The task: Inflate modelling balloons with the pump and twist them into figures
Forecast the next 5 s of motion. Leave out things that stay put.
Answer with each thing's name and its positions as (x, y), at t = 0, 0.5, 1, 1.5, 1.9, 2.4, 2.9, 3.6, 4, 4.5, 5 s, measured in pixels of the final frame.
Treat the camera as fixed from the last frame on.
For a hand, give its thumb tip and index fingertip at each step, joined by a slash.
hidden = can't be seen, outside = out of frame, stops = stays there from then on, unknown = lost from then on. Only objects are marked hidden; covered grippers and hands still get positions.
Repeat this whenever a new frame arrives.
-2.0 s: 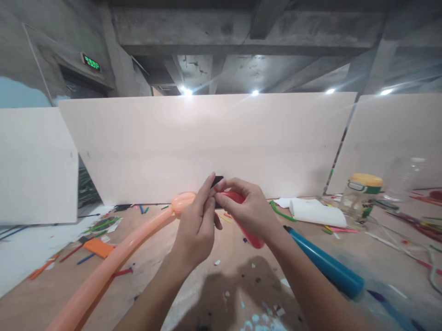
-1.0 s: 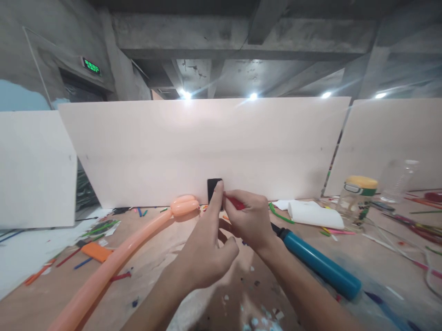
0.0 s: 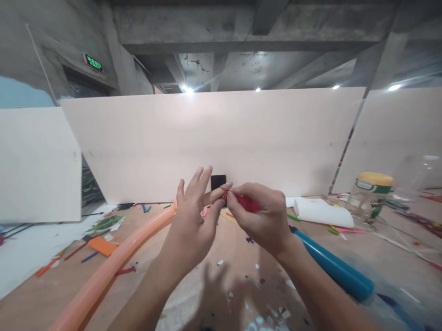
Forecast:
short red balloon: (248, 203) (236, 210) (231, 207) (233, 208) (232, 241) (245, 213) (236, 212) (231, 239) (245, 252) (232, 237) (242, 237)
left hand: (221, 199)/(215, 167) (211, 194)/(208, 171) (213, 184)/(207, 168) (209, 182)/(200, 166) (211, 192)/(205, 171) (211, 196)/(218, 173) (213, 186)/(205, 167) (213, 192)/(208, 175) (213, 203)/(216, 179) (210, 197)/(212, 170) (217, 203)/(225, 178)
right hand: (232, 194)/(231, 202) (222, 200)/(221, 209) (220, 195)/(214, 200) (215, 193)/(212, 206) (218, 187)/(213, 186) (223, 200)/(221, 209) (217, 202)/(218, 214) (220, 189)/(217, 187) (222, 187)/(216, 194) (222, 194)/(215, 193) (224, 197)/(221, 203)

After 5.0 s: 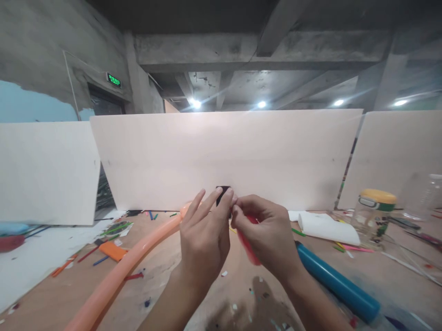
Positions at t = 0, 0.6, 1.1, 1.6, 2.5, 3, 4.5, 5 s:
short red balloon: (247, 244) (249, 240) (245, 226) (247, 225) (242, 255) (234, 273) (256, 261) (253, 274)
left hand: (225, 213)/(234, 192) (224, 212)/(230, 191) (219, 217)/(228, 214) (221, 213)/(221, 212) (219, 213)/(209, 208) (221, 210)/(210, 201) (222, 220)/(229, 218) (215, 219)/(217, 222)
right hand: (232, 208)/(229, 213) (236, 203)/(235, 209) (232, 222)/(230, 233) (230, 220)/(224, 226) (223, 229)/(219, 232) (224, 218)/(224, 220) (230, 218)/(229, 224) (225, 220)/(225, 230)

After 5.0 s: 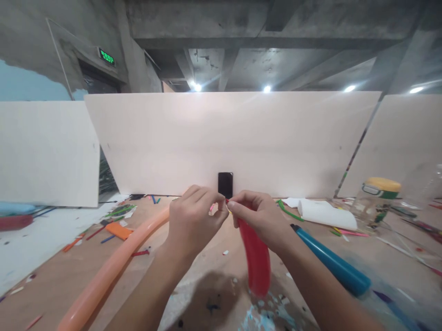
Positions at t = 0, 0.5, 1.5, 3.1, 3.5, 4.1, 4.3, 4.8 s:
short red balloon: (256, 253) (266, 248) (290, 248) (249, 224) (251, 219) (254, 214) (254, 215) (241, 209)
left hand: (219, 201)/(221, 205) (213, 195)/(217, 196) (201, 183)/(200, 194) (255, 226)/(250, 242) (252, 224)/(248, 239) (254, 229)/(249, 242) (256, 231)/(249, 243) (241, 211)/(241, 229)
right hand: (229, 202)/(228, 212) (234, 209)/(235, 216) (246, 209)/(247, 218) unknown

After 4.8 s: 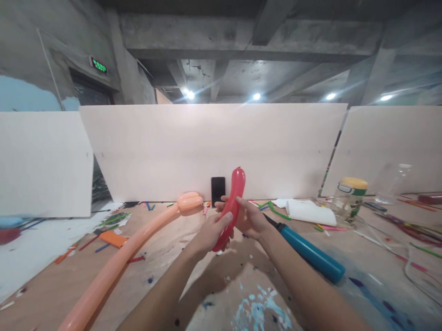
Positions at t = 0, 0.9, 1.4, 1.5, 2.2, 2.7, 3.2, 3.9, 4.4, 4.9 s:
left hand: (231, 211)/(232, 229) (232, 209)/(235, 217) (226, 209)/(233, 224) (226, 208)/(233, 221) (229, 208)/(231, 223) (228, 209)/(232, 214) stops
right hand: (237, 197)/(225, 199) (228, 203)/(215, 211) (233, 198)/(221, 201) (231, 198)/(220, 202) (226, 200)/(209, 210) (229, 199)/(216, 204) (227, 203)/(220, 209) (238, 199)/(223, 200) stops

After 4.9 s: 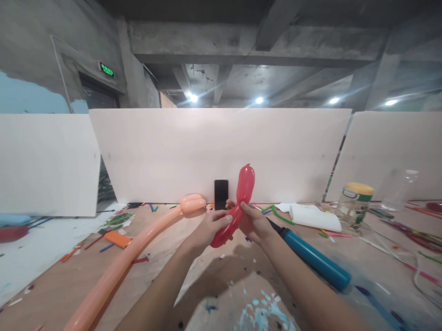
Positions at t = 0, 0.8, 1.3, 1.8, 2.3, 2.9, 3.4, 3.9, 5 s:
short red balloon: (240, 208) (239, 206) (246, 202) (247, 201) stops
left hand: (235, 217)/(238, 220) (234, 222)/(236, 220) (230, 216)/(234, 219) (216, 206)/(216, 208) (219, 207)/(223, 212) (218, 203)/(221, 214) (219, 206)/(223, 218) (221, 212)/(223, 220) (181, 219)/(177, 206)
right hand: (240, 202)/(230, 203) (239, 201)/(234, 202) (243, 198)/(237, 196) (246, 196)/(237, 194) (251, 195)/(244, 195) (249, 197)/(240, 193) (246, 197)/(240, 197) stops

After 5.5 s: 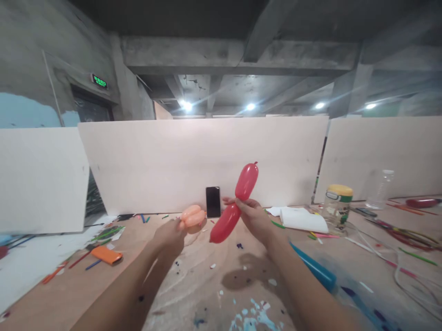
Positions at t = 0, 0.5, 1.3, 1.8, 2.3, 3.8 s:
short red balloon: (238, 204) (221, 212) (206, 204) (203, 212) (210, 207) (206, 196)
long orange twisted balloon: (146, 259) (186, 255) (180, 260) (191, 259) (167, 254) (185, 252)
right hand: (236, 199)/(229, 201) (221, 217)/(217, 223) (215, 214)/(215, 206) (221, 223)/(209, 215) (225, 226)/(219, 213) (220, 227)/(218, 200)

